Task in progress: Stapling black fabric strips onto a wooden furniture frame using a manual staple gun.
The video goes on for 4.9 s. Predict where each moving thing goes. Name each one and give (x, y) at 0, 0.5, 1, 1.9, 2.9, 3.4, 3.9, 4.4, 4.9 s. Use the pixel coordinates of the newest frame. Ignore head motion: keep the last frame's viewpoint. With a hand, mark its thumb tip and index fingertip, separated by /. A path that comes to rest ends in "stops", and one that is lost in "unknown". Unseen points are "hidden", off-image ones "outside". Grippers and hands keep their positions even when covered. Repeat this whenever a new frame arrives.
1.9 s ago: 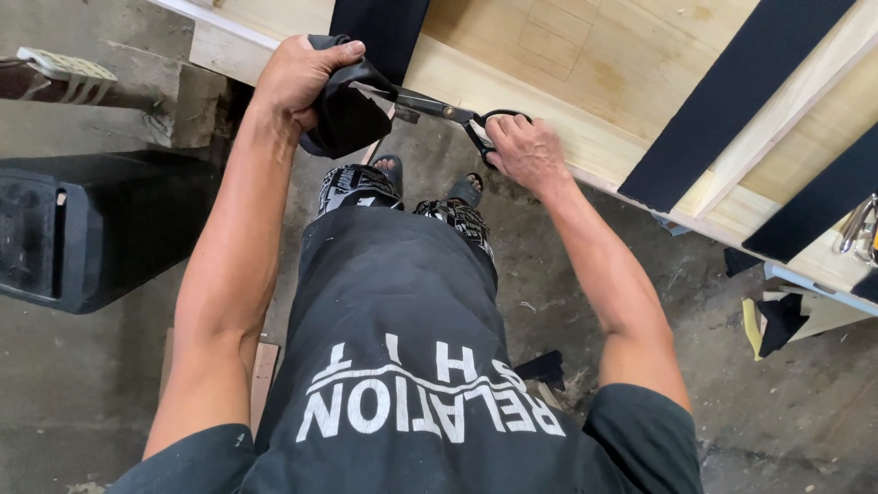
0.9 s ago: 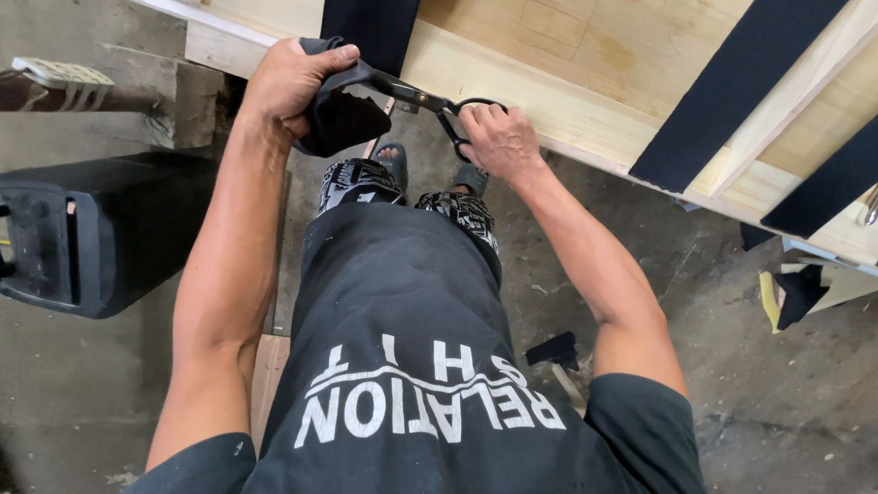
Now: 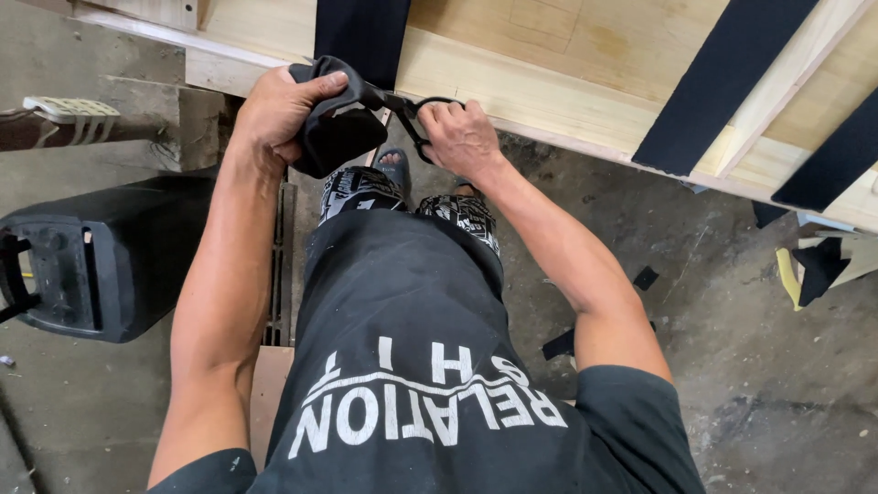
large black-handled scissors: (403, 106) (393, 99) (533, 208) (568, 406) (561, 432) (613, 434) (622, 441) (622, 441) hidden
black fabric strip: (338, 123) (257, 107) (285, 231) (403, 241) (578, 308) (575, 341) (573, 371) (686, 432) (723, 386)
left hand: (347, 77)/(335, 80) (229, 100)/(224, 72) (303, 303)/(291, 314) (409, 252)/(378, 238) (572, 318)/(557, 308) unknown
right hand: (419, 145)/(430, 109) (421, 156)/(439, 135) (497, 239)/(516, 243) (540, 395)/(533, 399) (547, 418)/(536, 418) (601, 413)/(595, 416) (570, 384)/(567, 383) (744, 431)/(713, 411) (751, 387)/(750, 389)

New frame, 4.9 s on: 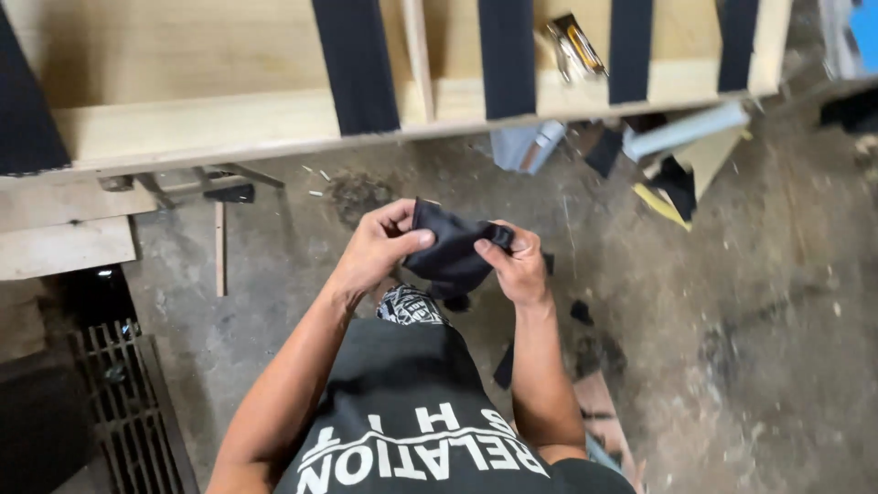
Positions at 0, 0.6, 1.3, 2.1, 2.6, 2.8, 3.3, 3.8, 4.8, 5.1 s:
black fabric strip: (453, 250) (433, 102) (363, 78) (311, 160) (318, 172) (322, 178) (318, 164) (323, 171) (321, 135) (346, 143)
left hand: (433, 238)/(437, 211) (406, 93)/(401, 97) (327, 63)/(327, 67) (299, 198)/(296, 198) (301, 199)/(291, 215) (308, 210)/(293, 221) (313, 206)/(307, 206) (314, 211)/(303, 193) (325, 158)/(315, 136) (329, 202)/(334, 195)
right hand: (479, 239)/(480, 241) (477, 84)/(473, 80) (409, 66)/(412, 66) (372, 194)/(373, 194) (376, 192)/(384, 201) (379, 205)/(390, 206) (364, 193)/(368, 194) (369, 197)/(372, 188) (344, 131)/(351, 131) (374, 96)/(396, 98)

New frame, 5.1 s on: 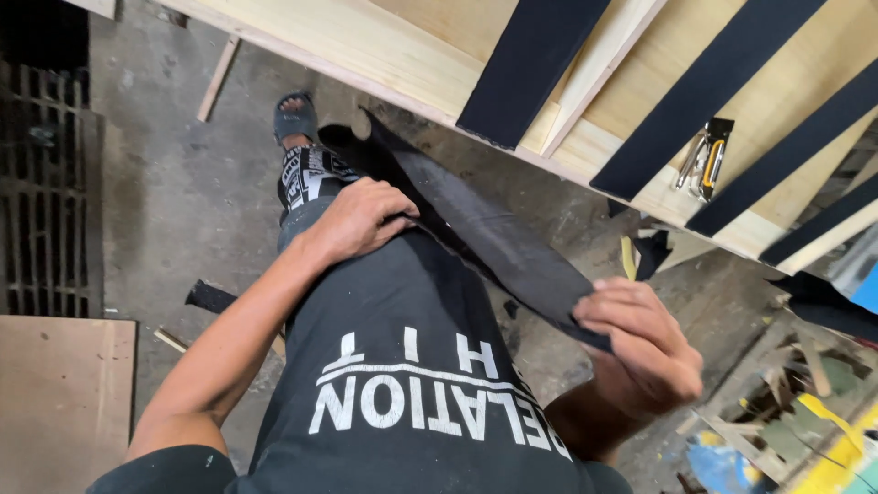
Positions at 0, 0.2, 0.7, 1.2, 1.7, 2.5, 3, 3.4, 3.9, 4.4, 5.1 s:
black fabric strip: (480, 233) (500, 257) (559, 293) (586, 317) (608, 286) (407, 36) (397, 77) (399, 100) (394, 95) (387, 129) (429, 148)
left hand: (409, 221)/(417, 216) (414, 208)/(418, 207) (463, 206)/(462, 205) (473, 230)/(477, 226) (477, 202)/(479, 197) (361, 95)/(361, 99) (368, 149)/(365, 152) (365, 193)/(355, 196) (373, 139)/(366, 133) (365, 84)/(363, 91) (409, 156)/(391, 169)
right hand: (576, 334)/(587, 327) (608, 408)/(597, 377) (679, 466)/(664, 439) outside/(742, 462) (831, 420)/(806, 418) (443, 81)/(413, 71) (403, 150)/(403, 143) (411, 143)/(408, 140) (404, 164)/(402, 158) (400, 197)/(399, 188) (425, 207)/(434, 171)

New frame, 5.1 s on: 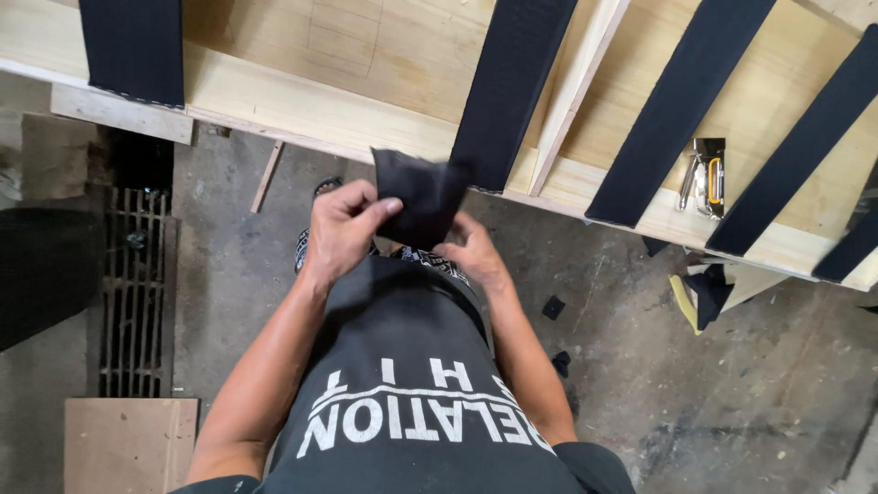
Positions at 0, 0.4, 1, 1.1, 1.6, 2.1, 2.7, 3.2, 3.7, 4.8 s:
black fabric strip: (418, 199) (410, 201) (405, 205) (405, 214) (390, 245) (394, 249) (392, 253) (393, 242) (349, 212) outside
left hand: (395, 204)/(381, 216) (376, 215)/(367, 222) (364, 207)/(358, 203) (365, 217)/(360, 213) (373, 291)/(369, 287) (381, 294)/(372, 296) (375, 298)/(360, 301) (373, 292)/(368, 286) (313, 260)/(313, 261) outside
right hand: (427, 252)/(432, 220) (453, 193)/(454, 192) (447, 207)/(449, 209) (441, 220)/(443, 222) (442, 295)/(444, 289) (454, 290)/(457, 295) (446, 293)/(459, 300) (433, 286)/(433, 281) (381, 249)/(382, 248) outside

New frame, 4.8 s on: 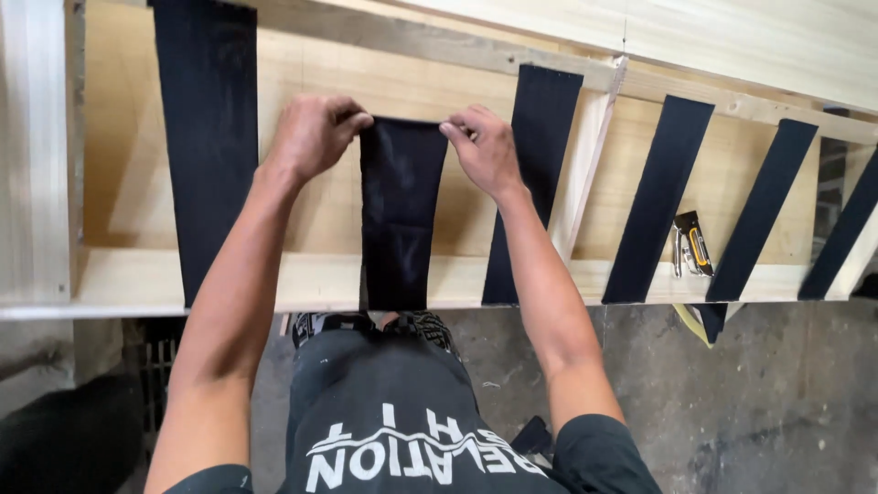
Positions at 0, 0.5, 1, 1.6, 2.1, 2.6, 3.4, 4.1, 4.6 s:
black fabric strip: (399, 213) (392, 170) (389, 169) (391, 168) (392, 164) stops
left hand: (370, 122)/(367, 120) (372, 45)/(368, 53) (371, 43)/(362, 50) (372, 40)/(364, 49) (372, 38)/(364, 46) (372, 41)/(365, 47) (372, 34)/(365, 43) (375, 44)/(356, 26) (384, 53)/(381, 56)
right hand: (442, 126)/(444, 126) (438, 58)/(438, 61) (435, 59)/(439, 65) (437, 57)/(441, 64) (438, 52)/(441, 62) (436, 52)/(438, 60) stops

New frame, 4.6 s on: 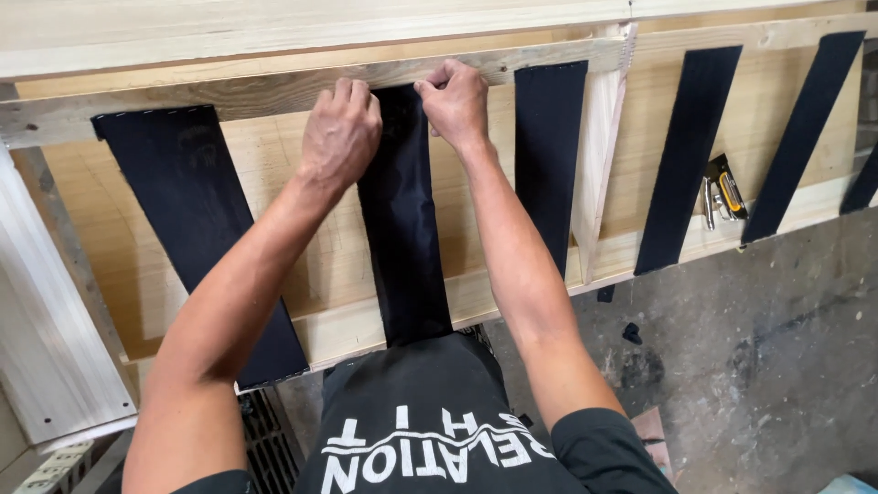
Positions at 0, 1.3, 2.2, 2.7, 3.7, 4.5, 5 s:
black fabric strip: (403, 217) hidden (405, 208) (387, 184) (369, 160) (342, 156) (331, 148)
chrome and yellow staple gun: (722, 191) (743, 196) (479, 162) (380, 36) (354, 70) (282, 25) (280, 31)
right hand: (417, 81)/(427, 91) (687, 206)/(712, 188) (494, 212)/(483, 221) (428, 125)/(437, 147) (408, 168)/(430, 195) (359, 140)/(378, 147) (356, 146)/(376, 152)

